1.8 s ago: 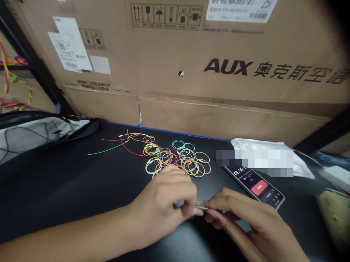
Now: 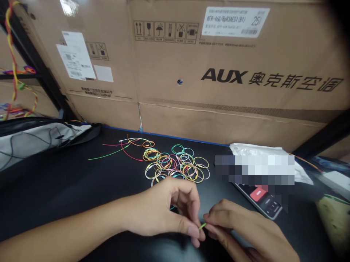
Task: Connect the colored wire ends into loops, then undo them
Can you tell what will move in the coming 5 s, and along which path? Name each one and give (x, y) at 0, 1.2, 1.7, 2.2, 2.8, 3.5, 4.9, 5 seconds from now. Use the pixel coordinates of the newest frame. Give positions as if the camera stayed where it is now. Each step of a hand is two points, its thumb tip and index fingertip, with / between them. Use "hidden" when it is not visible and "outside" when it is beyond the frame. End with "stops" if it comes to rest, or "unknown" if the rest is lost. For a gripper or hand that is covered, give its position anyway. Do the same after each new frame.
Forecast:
lime green wire loop: (203, 227) (202, 250) (203, 229) (204, 230) (189, 228) (188, 221) (184, 219) (186, 218)
left hand: (215, 247)/(194, 221) outside/(183, 253) (210, 255)/(184, 221) (205, 233)/(189, 210) (198, 209)/(192, 220) (202, 219)/(194, 211) (203, 224)/(193, 208) (203, 220)/(196, 208)

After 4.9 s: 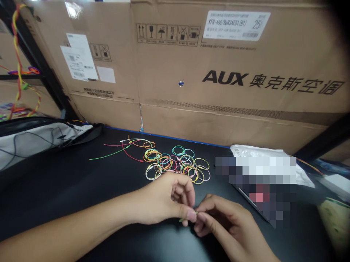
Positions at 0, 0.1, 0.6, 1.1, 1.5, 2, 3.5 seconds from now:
lime green wire loop: (185, 220) (186, 220) (192, 218) (193, 221) (189, 215) hidden (191, 213)
left hand: (204, 225)/(193, 210) (203, 221)/(197, 209) (196, 205)/(201, 202) (196, 206)/(204, 209) (201, 216)/(198, 204) (199, 209)/(203, 212) (193, 201)/(196, 211)
right hand: (197, 211)/(194, 225) (198, 213)/(195, 226) (197, 206)/(198, 219) (198, 206)/(198, 219) (200, 210)/(195, 220) (209, 218)/(204, 220) (199, 206)/(195, 214)

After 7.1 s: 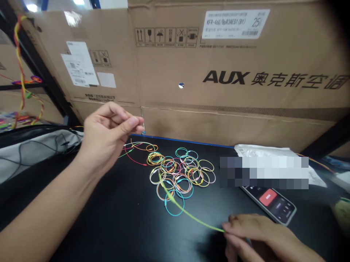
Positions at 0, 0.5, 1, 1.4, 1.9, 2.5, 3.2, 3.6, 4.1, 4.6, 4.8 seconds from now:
lime green wire loop: hidden (206, 211) (206, 200) (205, 176) (128, 149) (134, 155) stops
pale pink wire loop: (207, 176) (207, 176) (207, 176) (207, 176) (208, 179) (209, 196) (218, 214) (214, 215) (208, 204) (196, 219) (196, 212)
left hand: (146, 121)/(129, 120) (215, 236)/(210, 225) (189, 191)/(191, 203) (178, 169)/(176, 174) (134, 142)/(133, 142) (204, 229)/(217, 205) (205, 241)/(213, 213) (206, 240)/(213, 209) (208, 211)/(215, 212) (202, 203)/(208, 215) (203, 206)/(196, 203)

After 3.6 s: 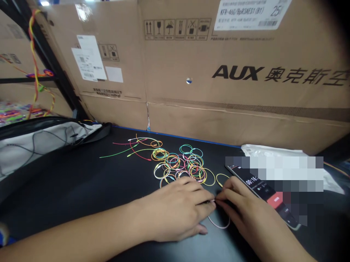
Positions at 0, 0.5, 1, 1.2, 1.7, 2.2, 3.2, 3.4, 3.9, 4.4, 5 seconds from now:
pale pink wire loop: (219, 214) (214, 203) (201, 216) (201, 210) (175, 158) (148, 138) (138, 144) stops
yellow wire loop: (224, 181) (224, 181) (224, 181) (224, 181) (224, 181) (224, 184) hidden hidden hidden (219, 203) (143, 138)
left hand: (210, 238)/(217, 208) (214, 209)/(220, 211) (208, 201)/(213, 213) (207, 205)/(201, 201) (176, 138)/(163, 136) (147, 135)/(150, 135) (211, 226)/(211, 233) (208, 226)/(216, 228) (220, 218)/(215, 228) (211, 216)/(191, 191) (154, 129)/(142, 129)
right hand: (220, 199)/(217, 206) (215, 198)/(214, 208) (208, 206)/(207, 219) (221, 222)/(210, 225) (218, 198)/(219, 207) (230, 193)/(227, 196) (225, 235)/(220, 242) (217, 227)/(214, 236) (214, 211)/(213, 225) (250, 220)/(242, 218) (223, 193)/(213, 173)

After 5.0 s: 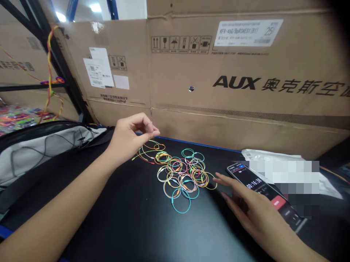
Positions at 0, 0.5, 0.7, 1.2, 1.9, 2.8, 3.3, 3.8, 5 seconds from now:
yellow wire loop: (209, 180) (218, 186) (219, 193) (218, 222) (216, 213) (215, 204) (220, 214) stops
left hand: (160, 133)/(149, 134) (194, 187)/(204, 187) (206, 218)/(211, 205) (199, 208)/(207, 194) (206, 209)/(210, 213) (206, 198)/(215, 198) (215, 205)/(224, 209) (219, 218)/(219, 201) (217, 225)/(207, 210)
right hand: (224, 195)/(215, 176) (225, 205)/(212, 198) (223, 207)/(212, 200) (232, 210)/(224, 220) (225, 208)/(214, 215) (217, 206)/(219, 218) (217, 221)/(220, 230) (225, 210)/(219, 214) (220, 213)/(220, 216)

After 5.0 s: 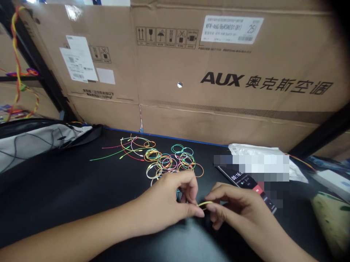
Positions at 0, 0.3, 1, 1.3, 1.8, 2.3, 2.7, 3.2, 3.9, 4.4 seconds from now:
yellow wire loop: (205, 205) (215, 220) (201, 200) (203, 205) (201, 213) (201, 210) (201, 210) (206, 212) (204, 231) (207, 227)
left hand: (202, 217)/(193, 203) (210, 215)/(215, 222) (199, 205)/(197, 201) (203, 212)/(200, 208) (195, 219)/(177, 215) (201, 214)/(179, 211) (197, 217)/(172, 202) (188, 204)/(185, 219) (216, 233)/(190, 207) (213, 243)/(186, 209)
right hand: (205, 205)/(206, 208) (204, 200)/(202, 208) (203, 201)/(205, 208) (211, 206)/(204, 211) (208, 211)/(202, 222) (207, 208)/(201, 217) (209, 212)/(202, 218) (208, 206)/(205, 220) (216, 220)/(207, 224) (223, 225)/(206, 225)

